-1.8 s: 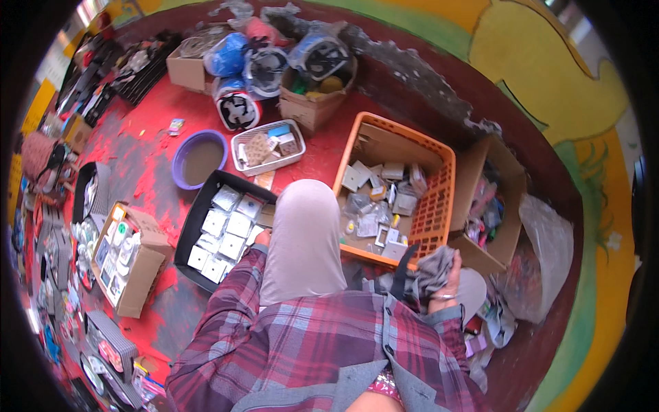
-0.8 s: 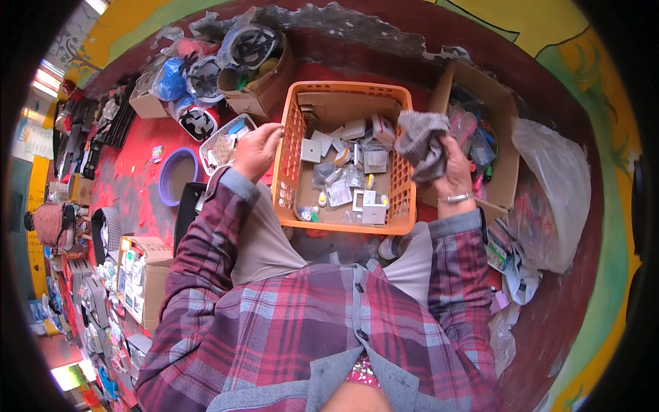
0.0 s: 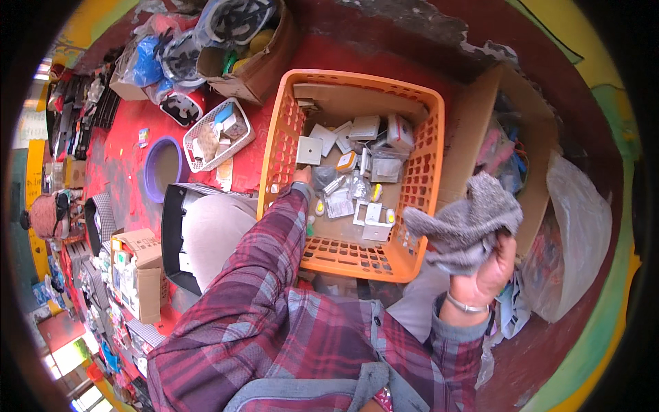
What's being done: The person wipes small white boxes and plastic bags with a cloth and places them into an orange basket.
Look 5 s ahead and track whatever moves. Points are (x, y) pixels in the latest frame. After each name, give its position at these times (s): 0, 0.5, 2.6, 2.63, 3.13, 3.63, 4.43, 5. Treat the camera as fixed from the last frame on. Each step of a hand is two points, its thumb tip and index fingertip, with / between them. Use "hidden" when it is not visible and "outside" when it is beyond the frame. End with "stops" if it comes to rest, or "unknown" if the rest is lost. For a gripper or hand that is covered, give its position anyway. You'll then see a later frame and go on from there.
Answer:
grey cloth: (468, 224) (445, 224) (301, 189) (302, 186) (315, 173) (344, 163) (343, 183) (348, 198)
white square switch plate with centre hole: (309, 150) (309, 153) hidden hidden hidden (294, 273) (256, 253) (278, 262)
left hand: (310, 165)/(309, 171) (310, 161)/(307, 160) (300, 168)/(336, 155) (301, 169)/(335, 155) (293, 164)/(321, 153) (312, 173)/(360, 170) (285, 163)/(341, 150) (347, 218)/(363, 191)
right hand: (508, 234)/(498, 199) (499, 216)/(477, 188) (316, 211)/(309, 169) (319, 206)/(315, 162) (306, 216)/(290, 180) (353, 175)/(360, 149) (339, 191)/(360, 153) (360, 190)/(355, 164)

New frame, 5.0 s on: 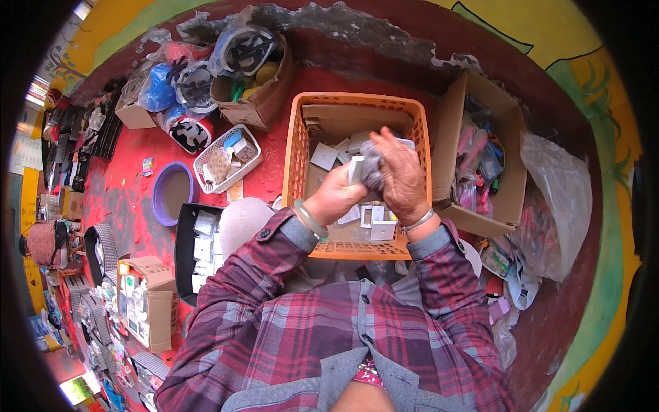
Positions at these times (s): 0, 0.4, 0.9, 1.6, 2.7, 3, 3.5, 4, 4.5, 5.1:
grey cloth: (373, 167) (358, 178) (399, 160) (386, 160) (404, 169) (375, 167) (391, 183) (437, 143) (352, 157) (350, 141)
white square switch plate with centre hole: (356, 170) (366, 170) (376, 169) (367, 167) (385, 180) (370, 177) (375, 187) (354, 159) (344, 153) (335, 151)
left hand: (372, 186)/(381, 166) (376, 204)/(382, 184) (383, 189)/(385, 158) (375, 187)/(381, 167) (385, 200)/(389, 174) (380, 196)/(387, 175) (371, 197)/(379, 176) (330, 143)/(359, 141) (325, 139)/(364, 137) (314, 134)/(352, 128)
right hand: (381, 160)/(376, 142) (368, 170)/(366, 163) (413, 148)/(398, 146) (392, 155)/(390, 145) (410, 143)/(405, 145) (378, 158)/(378, 150) (402, 147)/(399, 150) (481, 135)/(462, 120) (348, 174)/(352, 142) (355, 178)/(344, 149)

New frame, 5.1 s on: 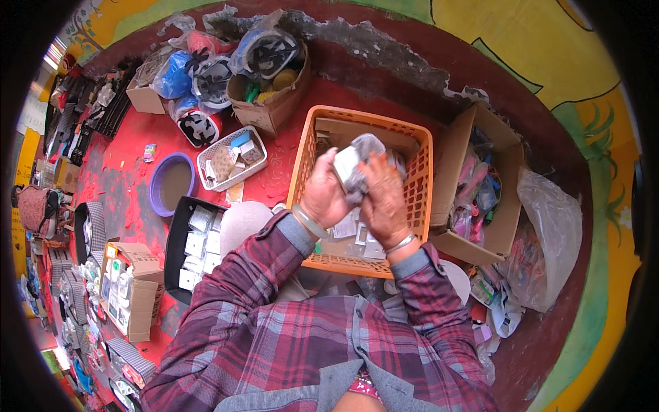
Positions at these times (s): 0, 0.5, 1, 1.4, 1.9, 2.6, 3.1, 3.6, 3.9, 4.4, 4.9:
grey cloth: (364, 160) (402, 168) (364, 159) (359, 178) (373, 168) (351, 178) (410, 169) (377, 169) (409, 175) (393, 184) (367, 193)
white square switch plate with centre hole: (348, 167) (367, 174) (343, 170) (360, 166) (357, 190) (371, 173) (350, 164) (356, 181) (347, 168) (367, 189) hidden
left hand: (331, 148)/(367, 147) (338, 156)/(373, 153) (331, 154)/(360, 154) (336, 157)/(367, 158) (342, 164)/(376, 162) (338, 164)/(367, 166) (311, 142)/(352, 140) (329, 155)/(366, 156) (326, 147)/(352, 144) (381, 203)/(387, 181) (379, 215)/(385, 195)
right hand: (363, 195)/(357, 166) (411, 168)/(415, 148) (356, 188)/(352, 168) (362, 195)/(359, 180) (376, 185)/(376, 174) (357, 195)/(354, 185) (438, 159)/(434, 151) (380, 172)/(378, 161) (436, 160)/(415, 148) (397, 172)/(391, 159) (370, 193)/(370, 182)

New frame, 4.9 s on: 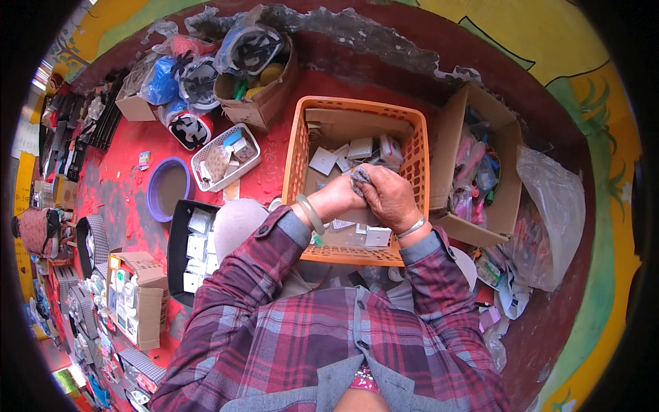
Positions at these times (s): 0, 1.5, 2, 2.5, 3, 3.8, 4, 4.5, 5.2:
grey cloth: (361, 180) (396, 166) (399, 163) (401, 172) (405, 151) (395, 172) (387, 184) (393, 174) (384, 178)
white square switch plate with centre hole: hidden (371, 171) (346, 138) (345, 136) (379, 168) (341, 153) (345, 159) (367, 180) (368, 195)
left hand: (375, 202)/(380, 181) (363, 176)/(374, 168) (329, 144)/(341, 139) (333, 148)/(341, 136) (358, 180)/(371, 153) (322, 141)/(343, 137) (327, 143)/(348, 140) (353, 160)/(373, 164) (375, 199)/(379, 185)
right hand: (364, 180)/(364, 169) (405, 150)/(401, 147) (410, 152)/(403, 151) (436, 147)/(425, 143) (400, 157)/(397, 143) (407, 153)/(407, 146) (393, 162)/(392, 155) (394, 166)/(394, 160) (384, 181)/(382, 174)

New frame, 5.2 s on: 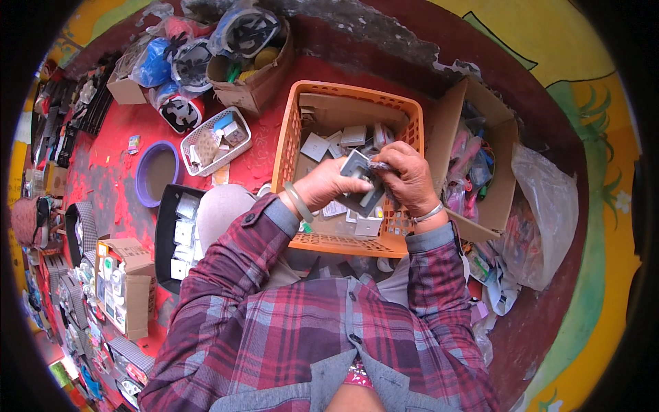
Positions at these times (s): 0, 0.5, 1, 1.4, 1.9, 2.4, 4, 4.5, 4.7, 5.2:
grey cloth: (379, 167) (371, 168) (378, 172) (356, 179) (372, 183) (383, 168) (354, 188) (388, 176) (404, 163) (399, 158)
white square switch plate with centre hole: (361, 183) (362, 198) (350, 166) (329, 148) (352, 153) (356, 154) (341, 143) (324, 129) (311, 123) (339, 138)
left hand: (368, 188)/(372, 174) (355, 157)/(372, 179) (329, 135)/(351, 148) (298, 131)/(326, 130) (326, 131)/(353, 132) (337, 141)/(361, 145) (320, 135)/(345, 134) (299, 124)/(323, 117) (286, 121)/(310, 112) (315, 127)/(344, 127)
right hand: (378, 169)/(377, 163) (374, 172)/(372, 163) (379, 166)/(378, 158) (354, 180)/(354, 173) (377, 158)/(371, 146) (382, 155)/(387, 150) (368, 166)/(364, 157) (413, 145)/(403, 139) (447, 145)/(427, 129) (430, 150)/(410, 133)

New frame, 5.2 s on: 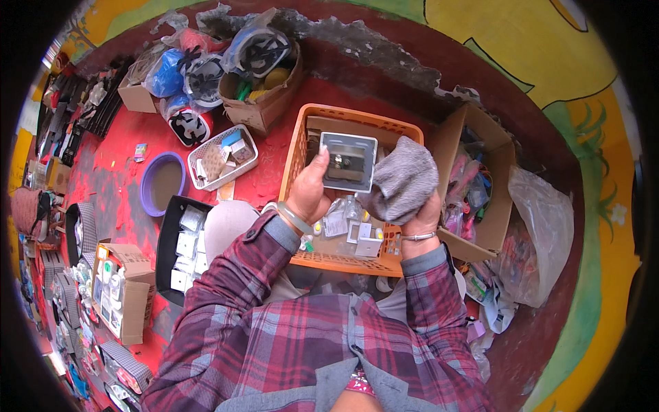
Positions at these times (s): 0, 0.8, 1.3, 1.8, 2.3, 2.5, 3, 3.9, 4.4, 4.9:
grey cloth: (402, 181) (394, 171) (409, 186) (352, 191) (360, 196) (346, 164) (345, 157) (403, 180) (360, 178) (364, 177)
white square switch plate with centre hole: (347, 162) (376, 178) (345, 177) (346, 199) (351, 201) hidden hidden (352, 191) hidden hidden
left hand: (326, 150)/(352, 151) (352, 171)/(369, 181) (310, 152)/(359, 153) (333, 167)/(367, 168) (341, 170)/(373, 176) (331, 165)/(364, 166) (329, 162)/(364, 166) (333, 157)/(368, 166) (327, 159)/(356, 165) (330, 159)/(357, 162)
right hand: (430, 174)/(412, 158) (385, 181)/(394, 173) (451, 169)/(424, 155) (356, 182)/(364, 155) (360, 181)/(365, 155) (342, 195)/(348, 165) (338, 194)/(344, 163) (430, 158)/(416, 156) (349, 203)/(346, 174) (358, 197)/(349, 172)

